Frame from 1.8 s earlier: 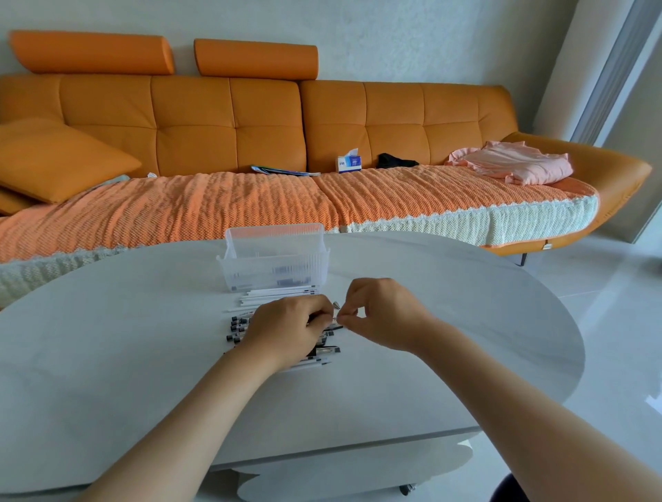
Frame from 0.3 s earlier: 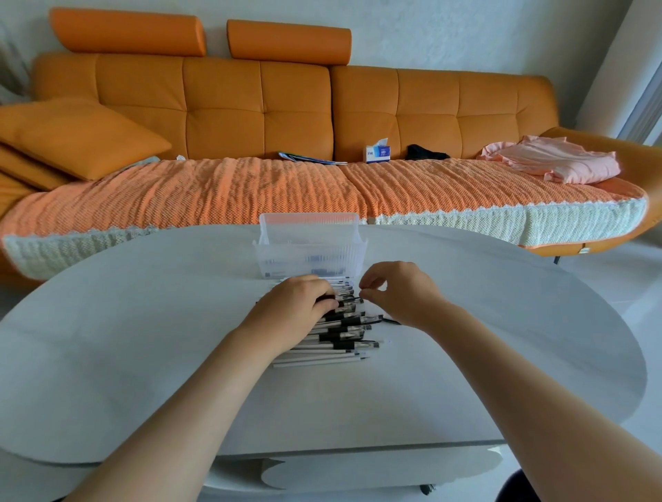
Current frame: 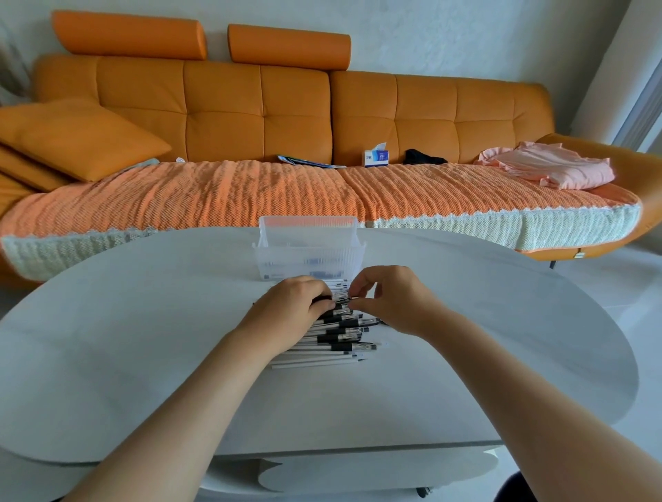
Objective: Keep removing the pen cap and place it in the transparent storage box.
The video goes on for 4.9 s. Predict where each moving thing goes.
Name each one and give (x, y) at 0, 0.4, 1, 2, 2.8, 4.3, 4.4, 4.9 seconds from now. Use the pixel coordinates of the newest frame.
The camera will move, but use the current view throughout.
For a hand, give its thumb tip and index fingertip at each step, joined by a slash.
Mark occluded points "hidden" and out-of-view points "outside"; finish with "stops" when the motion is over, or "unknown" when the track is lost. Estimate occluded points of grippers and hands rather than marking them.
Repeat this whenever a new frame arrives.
clear pen with black grip: (321, 300) (325, 300) (327, 299) (346, 298) (342, 299) (326, 298) (323, 290) (319, 254)
clear pen cap with black clip: (381, 322) (381, 322) (381, 322) (381, 322) (395, 299) hidden hidden (342, 253)
left hand: (335, 298)/(331, 298) (338, 302)/(336, 301) (339, 303)/(337, 300) (355, 306)/(359, 301) (347, 300)/(351, 295) (327, 296)/(329, 294) (315, 288)/(319, 280) (288, 266)/(286, 236)
right hand: (349, 303)/(351, 297) (344, 303)/(347, 298) (343, 293)/(345, 303) (364, 299)/(365, 307) (387, 297)/(384, 294) (341, 295)/(347, 313) (341, 288)/(344, 304) (340, 251)/(328, 248)

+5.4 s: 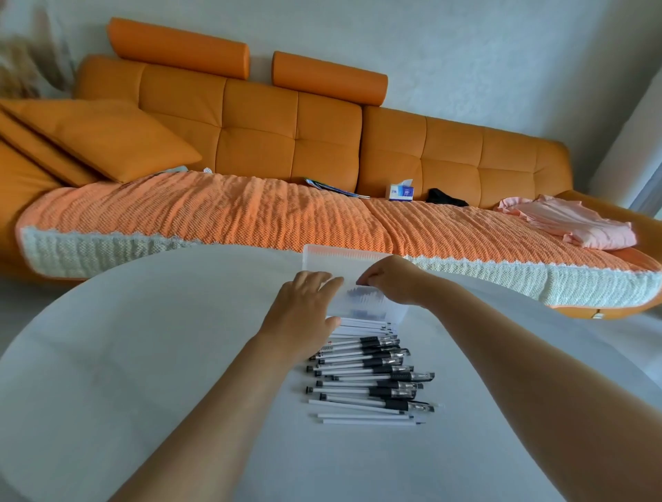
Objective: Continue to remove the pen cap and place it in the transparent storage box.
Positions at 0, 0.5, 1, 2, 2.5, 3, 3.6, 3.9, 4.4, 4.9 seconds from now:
white pen refill: hidden hidden hidden (412, 391) (399, 386) (405, 386) (405, 398) (390, 419) hidden hidden
left hand: (342, 311)/(343, 270) (356, 316)/(358, 284) (400, 405)/(394, 400) (393, 385)/(391, 383) (388, 383)/(390, 378) (393, 383)/(399, 384) (396, 399)/(400, 400) (396, 425)/(398, 424) (389, 411)/(396, 379) (390, 366)/(393, 355)
right hand: (370, 277)/(356, 288) (391, 291)/(370, 286) (445, 390)/(431, 393) (438, 391)/(437, 390) (426, 386)/(425, 386) (423, 386)/(426, 386) (415, 409)/(411, 395) (433, 372)/(423, 362) (429, 364)/(426, 364) (419, 363)/(412, 359)

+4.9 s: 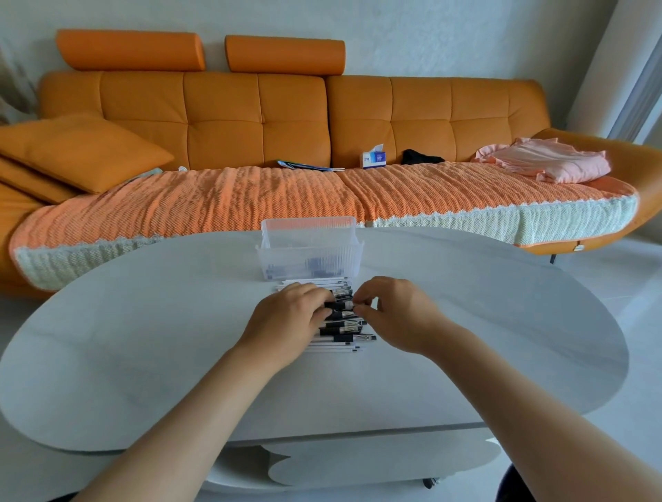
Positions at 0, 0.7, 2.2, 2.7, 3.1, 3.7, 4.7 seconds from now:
clear pen with black grip: (334, 305) (334, 308) (335, 309) (339, 313) (335, 314) (307, 298) (311, 321)
clear pen cap with black clip: (351, 305) hidden hidden hidden hidden (359, 299) (376, 313)
left hand: (329, 307)/(333, 299) (335, 314)/(333, 307) (335, 310)/(338, 304) (335, 307)/(334, 309) (332, 306)/(327, 313) (309, 295)/(310, 297) (324, 324)/(322, 319)
right hand: (357, 302)/(352, 301) (343, 306)/(346, 310) (355, 303)/(355, 313) (348, 309)/(347, 314) (343, 315)/(348, 314) (363, 298)/(363, 303) (375, 319)/(377, 310)

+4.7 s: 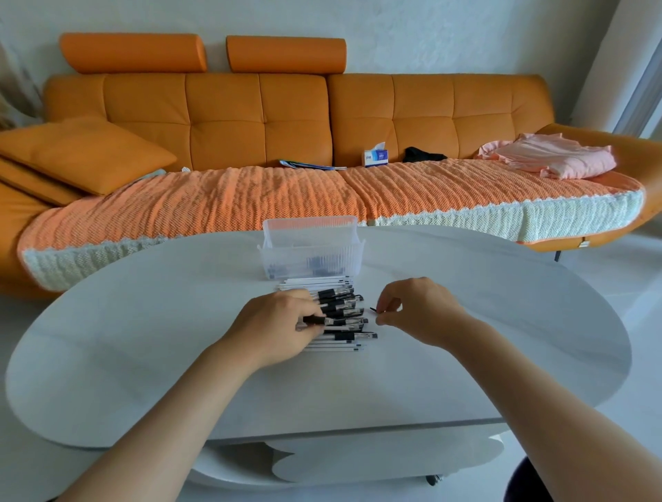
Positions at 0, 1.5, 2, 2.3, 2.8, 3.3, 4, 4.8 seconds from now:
clear pen with black grip: (312, 320) (269, 294) (258, 280) (270, 286) (277, 290) (280, 301) (291, 303) (334, 301)
white pen refill: hidden (305, 280) (308, 267) (315, 282) (318, 291) (310, 299) (313, 304) hidden
left hand: (325, 323)/(323, 318) (274, 290)/(277, 290) (267, 273)/(269, 277) (275, 281)/(283, 280) (287, 286)/(294, 281) (290, 299)/(302, 291) (305, 303)/(310, 294) (351, 300)/(350, 299)
right hand: (376, 317)/(378, 309) (322, 278)/(319, 280) (335, 271)/(323, 270) (345, 288)/(332, 287) (349, 289)/(333, 289) (337, 298)/(324, 295) (333, 303)/(323, 299) (358, 299)/(355, 305)

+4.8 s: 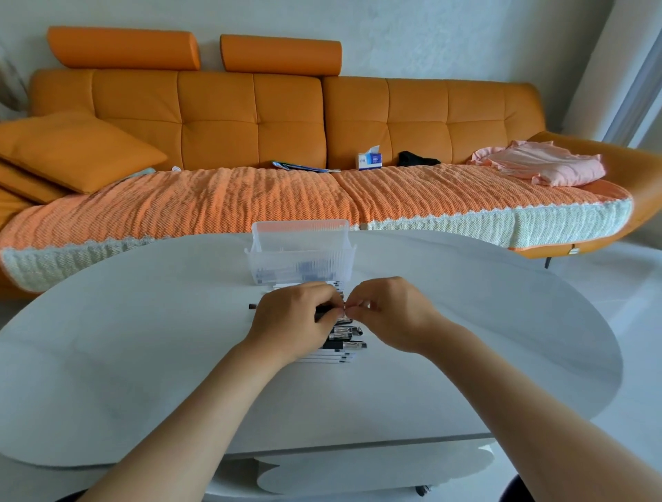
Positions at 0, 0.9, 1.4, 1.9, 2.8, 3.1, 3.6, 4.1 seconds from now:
right hand: (348, 307)/(344, 313) (381, 336)/(375, 331) (373, 316)/(371, 315) (358, 328)/(353, 327) (356, 312)/(354, 305) (348, 315)/(347, 309) (345, 309)/(347, 315) (349, 309)/(348, 311)

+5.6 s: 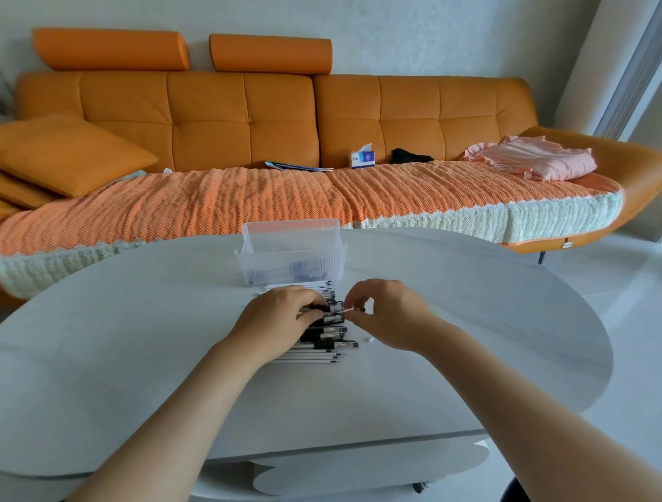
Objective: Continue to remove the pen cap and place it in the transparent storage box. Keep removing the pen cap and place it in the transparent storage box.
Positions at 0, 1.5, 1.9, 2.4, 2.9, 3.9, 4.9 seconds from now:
clear pen with black grip: (319, 308) (300, 263) (297, 248) hidden hidden hidden hidden
left hand: (322, 309)/(327, 304) (264, 270)/(258, 244) (267, 286)/(257, 242) (269, 281)/(261, 240) (315, 329)/(314, 321) (321, 361)/(316, 356) (304, 326)/(305, 327)
right hand: (348, 309)/(346, 306) (324, 260)/(309, 257) (313, 237)/(294, 248) (302, 247)/(286, 248) (358, 312)/(342, 319) (351, 331)/(343, 331) (326, 328)/(322, 326)

